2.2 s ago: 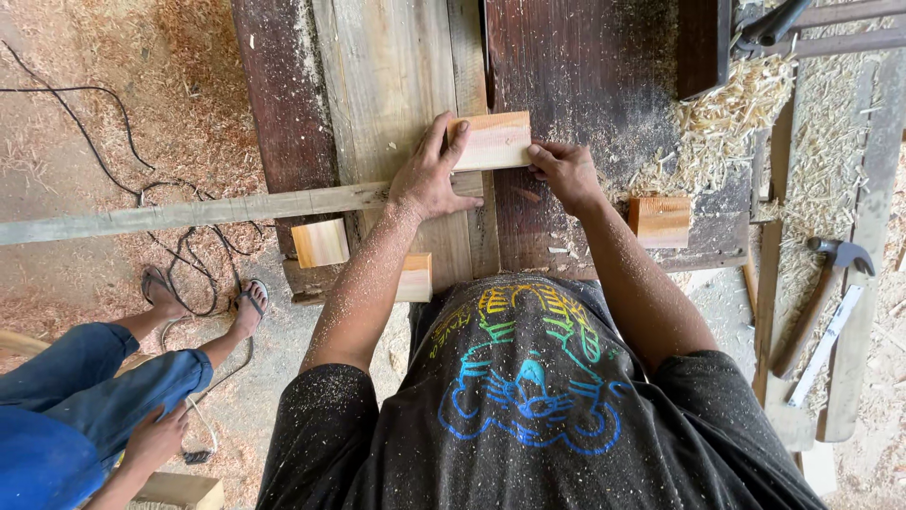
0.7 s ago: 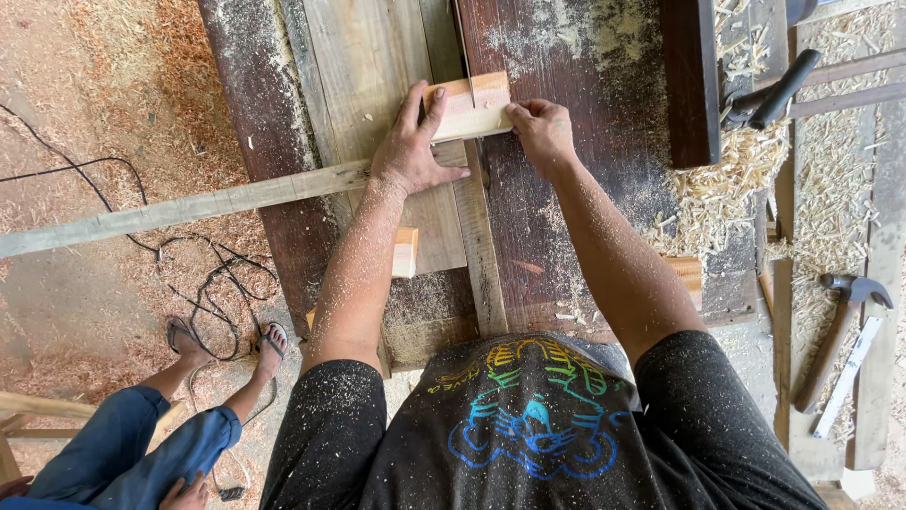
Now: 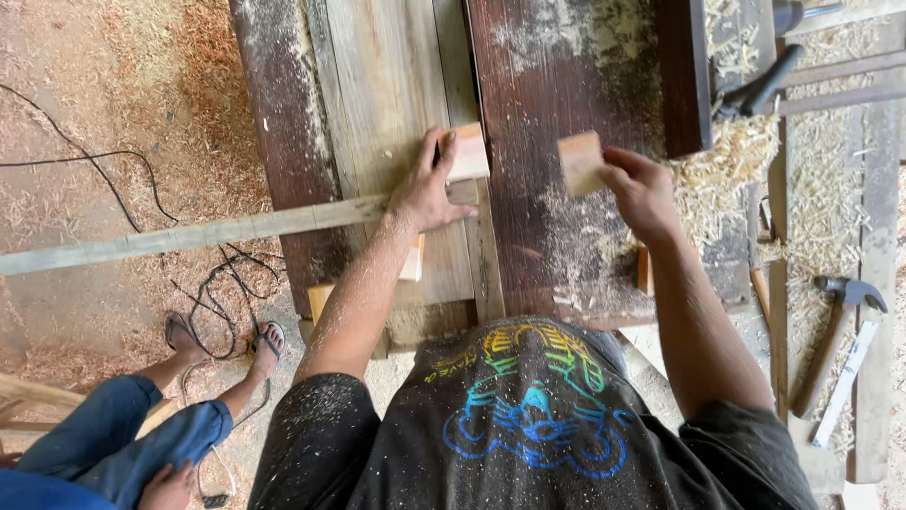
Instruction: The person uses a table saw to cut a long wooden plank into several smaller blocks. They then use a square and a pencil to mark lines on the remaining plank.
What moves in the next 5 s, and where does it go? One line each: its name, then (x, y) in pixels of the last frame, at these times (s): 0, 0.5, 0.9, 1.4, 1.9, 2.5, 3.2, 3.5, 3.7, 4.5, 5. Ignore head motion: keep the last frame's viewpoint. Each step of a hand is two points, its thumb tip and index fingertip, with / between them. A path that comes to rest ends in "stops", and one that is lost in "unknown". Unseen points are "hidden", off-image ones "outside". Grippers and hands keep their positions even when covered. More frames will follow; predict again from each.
small wooden block with orange end: (466, 152) (460, 166) (421, 221) (413, 278) (384, 251) (450, 308) (348, 351) (251, 402) (297, 392) (267, 395) (161, 396)
small wooden offcut block: (582, 163) (679, 246) (692, 215) (671, 299) hidden hidden hidden hidden hidden hidden hidden
small orange-grained wooden block: (644, 269) (644, 269) (651, 258) (623, 330) hidden hidden hidden hidden hidden hidden hidden
small wooden block with orange end: (412, 258) (412, 258) (412, 258) (438, 267) (398, 251) (466, 304) (370, 337) (272, 383) (314, 377) (279, 381) (204, 359)
small wooden block with orange end: (320, 302) (320, 302) (320, 302) (320, 302) (320, 302) (320, 302) (320, 302) (320, 302) (324, 303) (231, 412) (122, 399)
left hand: (481, 223)/(458, 126) (469, 216)/(447, 151) (418, 285)/(385, 217) (411, 330)/(371, 261) (420, 288)/(368, 243) (486, 347)/(442, 302) (374, 378)/(284, 374) (260, 448)/(174, 448) (292, 444)/(232, 428) (238, 453)/(179, 424) (97, 461)/(60, 458)
right hand: (607, 167)/(609, 149) (709, 251)/(708, 234) (660, 234)/(697, 199) (635, 316)/(685, 284) (889, 434)/outside (660, 264)/(647, 269) (606, 292)/(602, 294) (409, 356)/(406, 332) (347, 301)/(322, 248) (266, 400)/(250, 368) (183, 356)/(162, 373)

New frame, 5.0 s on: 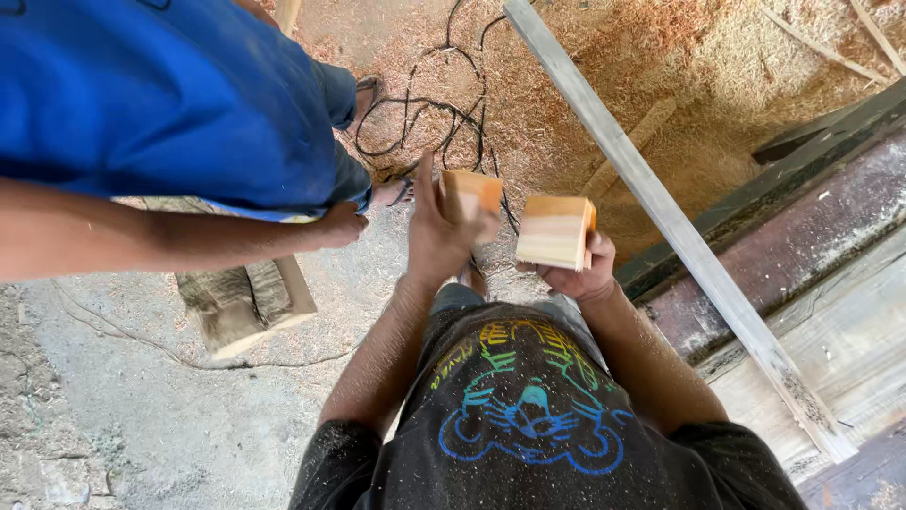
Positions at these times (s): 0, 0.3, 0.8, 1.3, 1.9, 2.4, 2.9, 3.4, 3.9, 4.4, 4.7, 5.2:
small wooden block with orange end: (471, 195) (446, 143) (412, 35) outside stops
small wooden block with orange end: (552, 232) (513, 160) outside outside outside outside stops
small wooden block with orange end: (587, 227) (550, 150) outside outside hidden hidden hidden hidden hidden hidden hidden hidden
left hand: (489, 219)/(427, 154) (400, 109)/(458, 113) outside outside outside outside outside outside outside outside outside outside
right hand: (598, 236)/(541, 208) (561, 168)/(509, 144) (510, 8)/outside outside outside outside outside outside outside outside outside outside

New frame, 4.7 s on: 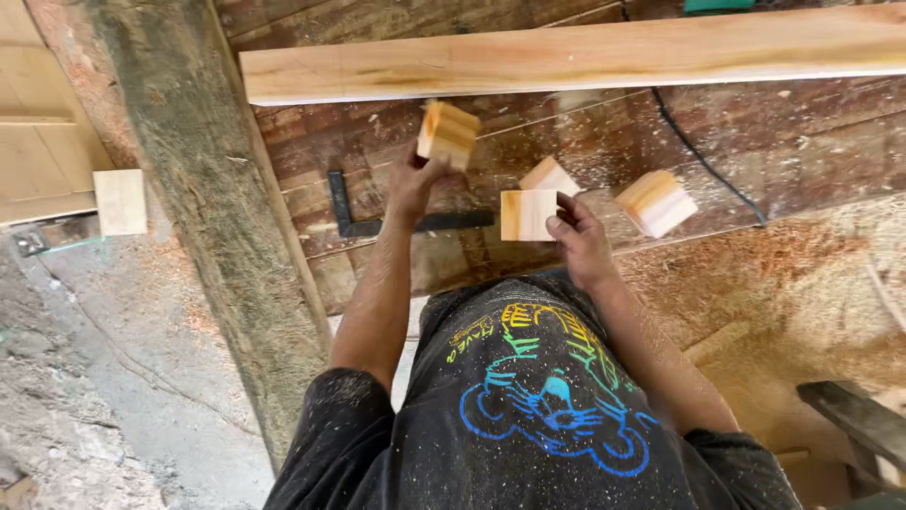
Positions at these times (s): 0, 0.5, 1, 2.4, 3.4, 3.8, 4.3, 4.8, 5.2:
small wooden block with orange end: (549, 178) (549, 178) (549, 178) (545, 204) hidden hidden hidden hidden hidden
small wooden block with orange end: (660, 205) (660, 205) (660, 205) (660, 205) (660, 205) (660, 205) (660, 205) (628, 200) (577, 204)
pale wooden block with yellow streak: (528, 214) (463, 211) (450, 208) (470, 188) (534, 210) (541, 209) (533, 206) (489, 154) (345, 241)
brown-streaked wooden block: (447, 135) (397, 205) (388, 173) (206, 250) stops
left hand: (450, 156)/(437, 134) (377, 209)/(399, 159) (381, 203)/(353, 121) (455, 231)/(441, 162) (511, 241)/(519, 171) (518, 238)/(526, 161) (517, 234)/(524, 162) (487, 195)/(464, 113) (529, 235)/(550, 154)
right hand: (552, 218)/(553, 193) (445, 234)/(463, 152) (424, 191)/(434, 104) (557, 232)/(593, 178) (561, 236)/(559, 213) (565, 234)/(565, 212) (552, 240)/(559, 222) (622, 229)/(664, 187) (582, 238)/(631, 175)

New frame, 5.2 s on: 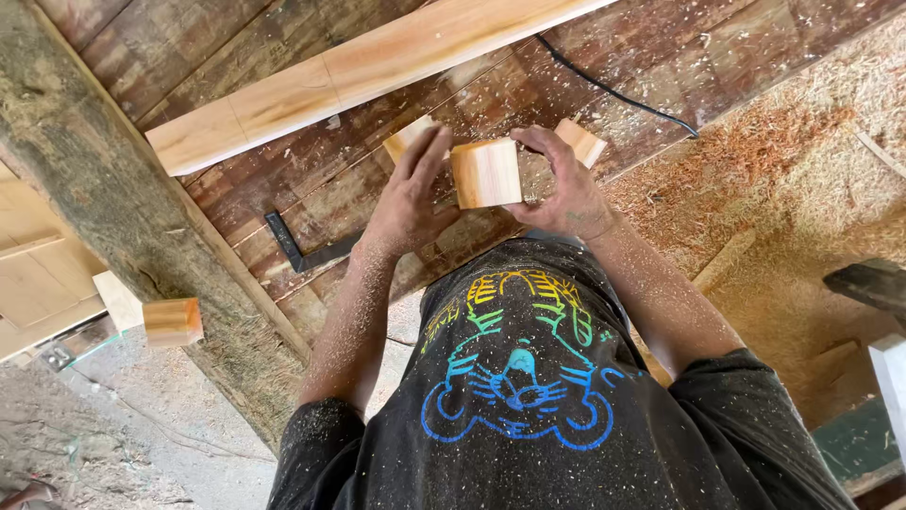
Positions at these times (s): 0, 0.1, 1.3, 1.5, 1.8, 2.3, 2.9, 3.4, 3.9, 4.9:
small wooden block with orange end: hidden hidden (419, 145) (424, 142) (433, 150) (459, 164) (446, 157) (511, 158) hidden hidden
small wooden block with orange end: (486, 173) (486, 172) (421, 138) (424, 134) (428, 133) (444, 143) (431, 139) (530, 143) hidden hidden
small wooden block with orange end: (580, 142) (580, 142) hidden hidden (421, 118) (428, 121) (418, 120) (553, 127) hidden hidden
pale wooden block with yellow streak: (409, 139) (409, 139) (409, 139) (409, 139) (409, 139) (409, 139) (203, 298) (168, 302) (589, 197) (551, 455)
brown-streaked wooden block: (173, 322) (173, 322) (173, 322) (173, 322) (173, 322) (173, 322) (173, 322) (195, 320) (559, 217) (535, 423)
left hand: (458, 216)/(444, 133) (459, 215)/(455, 139) (396, 168)/(377, 146) (403, 154)/(401, 151) (426, 172)/(415, 137) (448, 191)/(402, 148) (264, 282)/(222, 288) (198, 290)/(165, 290) (542, 214)/(529, 143) unknown
right hand: (507, 203)/(529, 128) (502, 208)/(523, 134) (448, 167)/(428, 95) (446, 148)/(450, 103) (443, 158)/(435, 133) (482, 176)/(461, 114) (461, 171)/(402, 106) (495, 178)/(550, 100) (575, 218)/(582, 142) (543, 442)/(535, 421)

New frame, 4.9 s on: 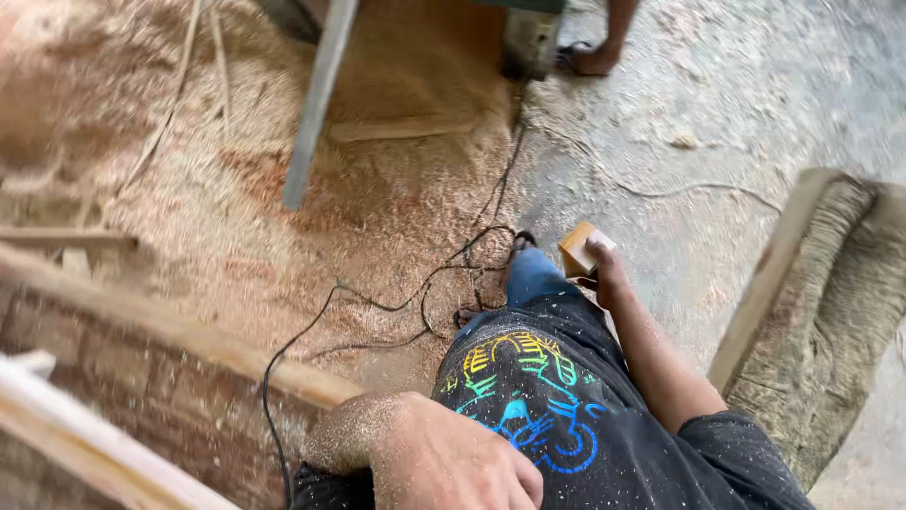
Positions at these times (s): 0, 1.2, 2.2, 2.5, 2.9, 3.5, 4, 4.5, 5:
pale wooden block with yellow streak: (585, 246) outside outside outside outside outside hidden hidden hidden
brown-streaked wooden block: (573, 262) (896, 81) outside outside outside outside hidden hidden hidden
right hand: (590, 235)/(581, 242) outside/(897, 83) outside outside outside outside outside outside outside

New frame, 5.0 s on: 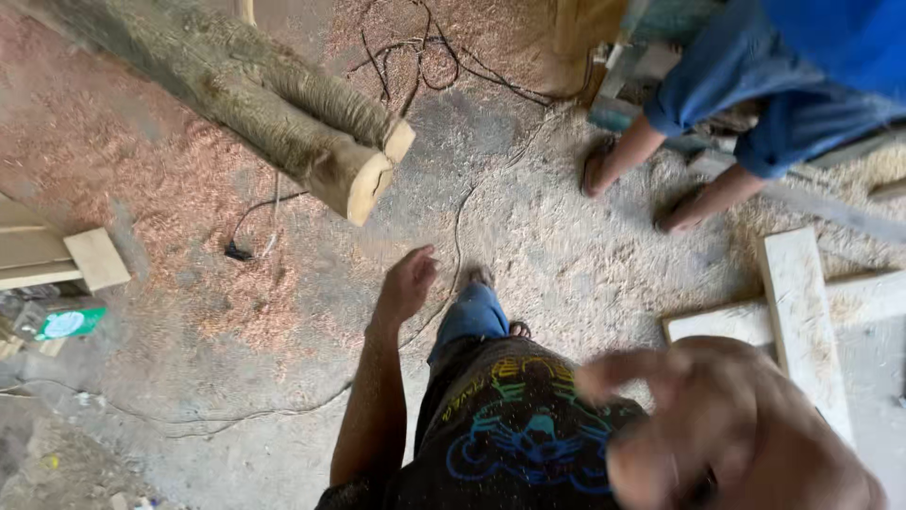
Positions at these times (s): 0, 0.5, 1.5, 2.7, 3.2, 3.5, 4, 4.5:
left hand: (434, 266)/(430, 247) (350, 73)/(345, 67) outside outside outside outside outside outside
right hand: outside/(779, 500) (492, 97)/(497, 76) outside outside outside outside outside outside

